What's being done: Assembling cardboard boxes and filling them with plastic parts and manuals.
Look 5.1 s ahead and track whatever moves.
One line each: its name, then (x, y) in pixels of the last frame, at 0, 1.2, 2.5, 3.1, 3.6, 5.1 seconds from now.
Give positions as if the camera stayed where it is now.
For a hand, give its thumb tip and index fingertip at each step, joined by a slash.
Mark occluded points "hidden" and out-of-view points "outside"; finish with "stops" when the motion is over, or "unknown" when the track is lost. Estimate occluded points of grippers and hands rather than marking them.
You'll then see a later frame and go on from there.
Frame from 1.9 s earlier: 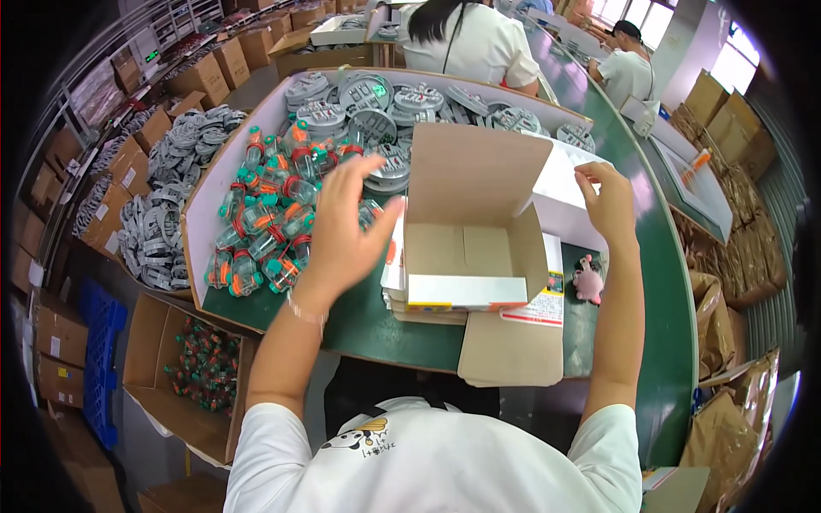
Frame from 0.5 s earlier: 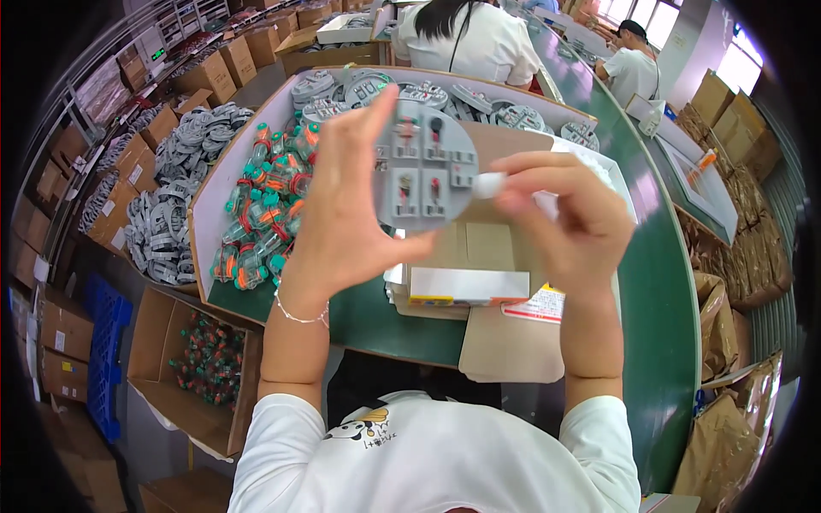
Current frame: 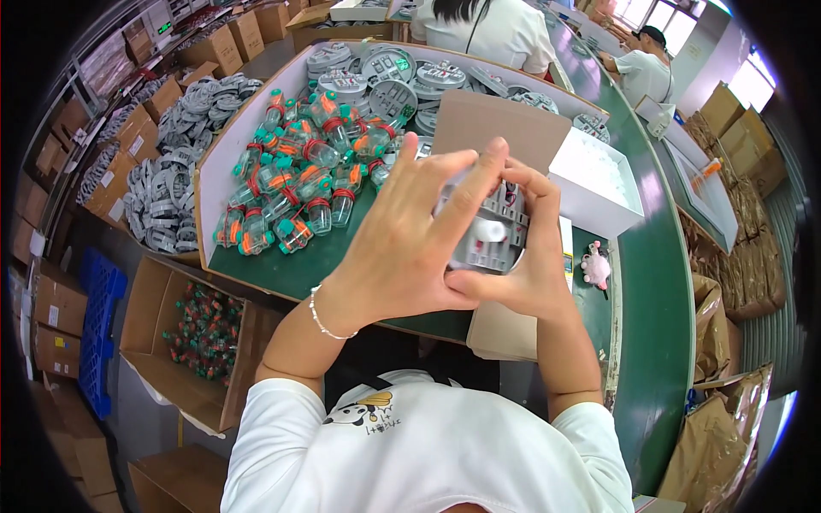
printed cardboard toy box: (498, 173) (498, 173) (498, 211) (677, 352) (669, 426) (669, 426)
printed cardboard toy box: hidden hidden (511, 302) (486, 255) (483, 255) (496, 235)
round grey plastic tray: (485, 224) (472, 221) (467, 220) (660, 341) (658, 371) (658, 371)
small white plastic cap: (490, 232) (470, 217) (454, 210) hidden hidden hidden
clear bottle toy with orange and teal top: (375, 141) (511, 164) (520, 216) (662, 378) (658, 401) (658, 401)
left hand: (476, 262)/(499, 135) (459, 164)/(451, 129) (407, 230)/(395, 208) (421, 236)/(398, 222) (416, 271)/(427, 217) (446, 255)/(461, 203)
right hand: (455, 256)/(507, 170) (473, 203)/(520, 140) (539, 250)/(537, 259) (658, 386)/(656, 392) (536, 244)/(537, 234) (541, 256)/(556, 211)

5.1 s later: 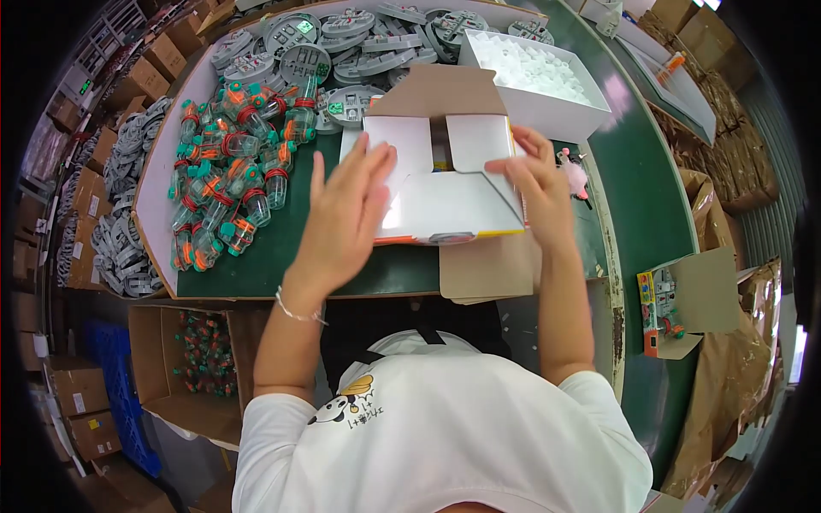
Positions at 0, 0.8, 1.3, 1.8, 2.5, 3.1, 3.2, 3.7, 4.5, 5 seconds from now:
printed cardboard toy box: (443, 169) (444, 178) (449, 175) (443, 127) (418, 149) (425, 147) (426, 145) (403, 125) stops
round grey plastic tray: (353, 105) (353, 105) (353, 105) (353, 105) (353, 105) (353, 105) (353, 105) (353, 105) (273, 99) (320, 121)
left hand: (389, 207)/(387, 147) (400, 212)/(400, 141) (425, 237)/(428, 113) (420, 224)/(391, 76) (407, 235)/(405, 207) (402, 238)/(384, 227) (405, 242)/(389, 226) (325, 125)/(321, 107) (251, 116)/(259, 119) (307, 190)/(299, 185)
right hand: (500, 179)/(503, 126) (438, 164)/(466, 151) (443, 161)/(457, 124) (545, 110)/(548, 79) (461, 215)/(435, 188) (473, 221)/(465, 215) (476, 219)/(468, 213) (520, 98)/(520, 87) (528, 91)/(516, 84) (463, 88)/(455, 61)

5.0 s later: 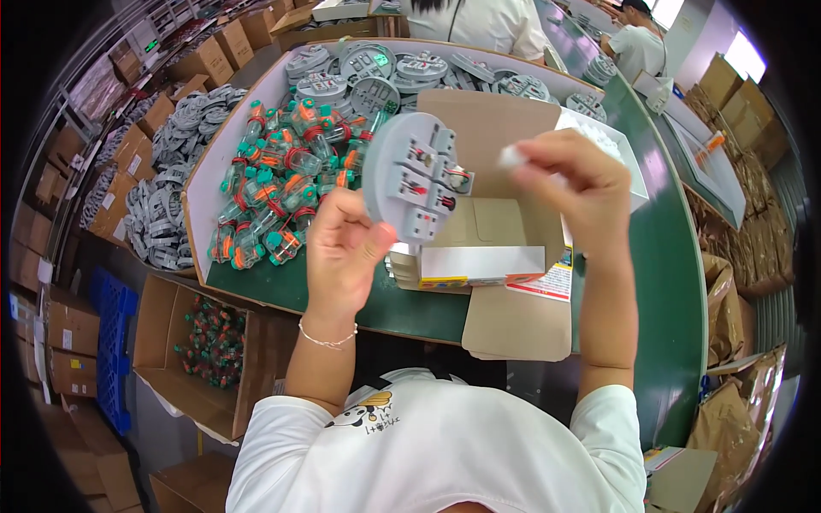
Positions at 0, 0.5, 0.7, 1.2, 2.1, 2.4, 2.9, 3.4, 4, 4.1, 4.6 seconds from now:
printed cardboard toy box: (488, 212) (488, 212) (488, 212) (488, 212) (495, 203) (494, 205) (487, 201) (629, 238) (677, 378) stops
printed cardboard toy box: hidden hidden hidden hidden hidden hidden (509, 308) (509, 308) (483, 240) (478, 241) (492, 160)
round grey plastic tray: (413, 177) (452, 214) (474, 195) (449, 225) (443, 225) (448, 223) (449, 224) (598, 255) (663, 368) stops
small white plastic cap: (512, 158) (480, 205) (468, 212) (450, 224) (447, 221) hidden hidden hidden hidden hidden hidden
clear bottle toy with orange and teal top: hidden (359, 162) (359, 162) (361, 153) (504, 217) (509, 216) (509, 218) (623, 255) (656, 346) (665, 385) (665, 385)
clear tube with teal cap: (377, 124) (377, 124) (377, 124) (381, 121) (533, 256) (517, 270) (507, 257) hidden hidden hidden hidden
left hand: (376, 228)/(368, 221) (442, 273)/(423, 262) (467, 265)/(452, 259) (384, 127)/(370, 119) (522, 257)/(523, 237) (523, 284)/(515, 257) (481, 262)/(485, 260) (420, 221)/(404, 200) (410, 226)/(402, 191) (406, 232)/(404, 179) (417, 252)/(399, 178)
right hand: (528, 166)/(527, 141) (481, 216)/(486, 182) (497, 248)/(499, 158) (438, 268)/(446, 187) (561, 246)/(561, 236) (527, 252)/(529, 243) (524, 246)/(528, 246) (644, 294)/(639, 293) (677, 335)/(693, 335) (600, 262)/(604, 249) (584, 248)/(591, 240)

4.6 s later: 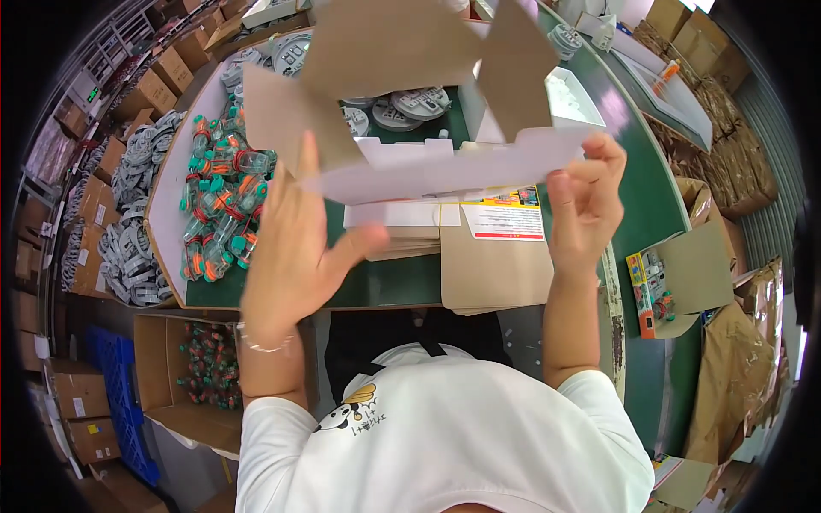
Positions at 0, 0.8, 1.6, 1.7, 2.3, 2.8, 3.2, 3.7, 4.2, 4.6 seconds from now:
printed cardboard toy box: (430, 115) (442, 183) (440, 192) (440, 194) (438, 192) (436, 193) (424, 88) (427, 150) stops
left hand: (367, 220)/(333, 152) (399, 223)/(402, 173) (392, 231)/(407, 155) (393, 234)/(400, 164) (410, 237)/(406, 151) (417, 247)/(420, 136) (428, 213)/(339, 93) (410, 242)/(402, 203) (405, 232)/(398, 227) (402, 234)/(392, 223)
right hand: (538, 176)/(544, 166) (500, 218)/(500, 155) (472, 196)/(467, 167) (451, 191)/(465, 171) (435, 177)/(452, 144) (440, 179)/(428, 135) (519, 145)/(511, 108) (454, 223)/(423, 189) (460, 231)/(452, 224) (479, 226)/(481, 227)

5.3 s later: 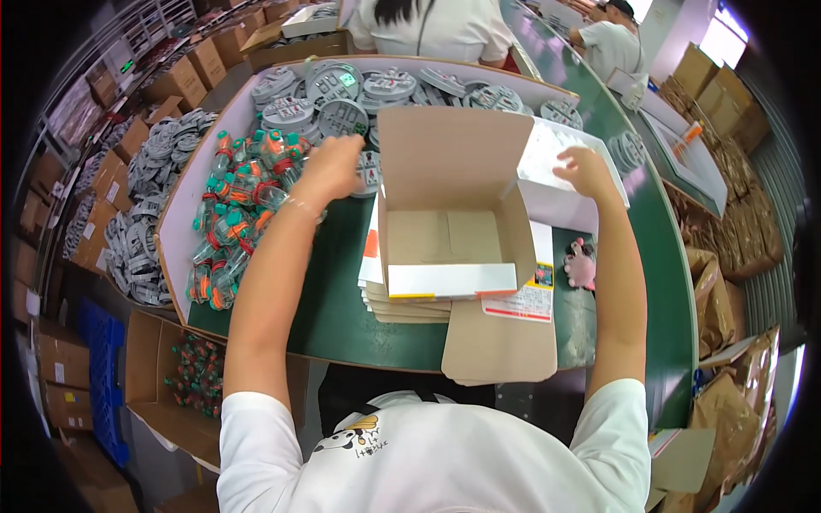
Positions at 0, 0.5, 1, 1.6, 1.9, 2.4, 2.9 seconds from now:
round grey plastic tray: (366, 173) (366, 164) (371, 200) (424, 260) (429, 239) (422, 248) (410, 233)
small white plastic cap: hidden hidden (487, 192) (459, 256) (440, 253) (418, 250) hidden
clear bottle toy with orange and teal top: hidden hidden hidden hidden hidden (254, 155) (486, 228)
left hand: (360, 174)/(357, 146) (364, 192)/(356, 146) (370, 241)/(367, 131) (437, 297)/(446, 200) (311, 216)/(294, 183) (253, 176)/(241, 153) (476, 287)/(490, 260)
right hand: (560, 169)/(562, 162) (556, 180)/(557, 173) (502, 199)/(506, 166) (407, 310)/(450, 202) (412, 267)/(443, 202) (464, 233)/(484, 202) (523, 268)/(530, 253)

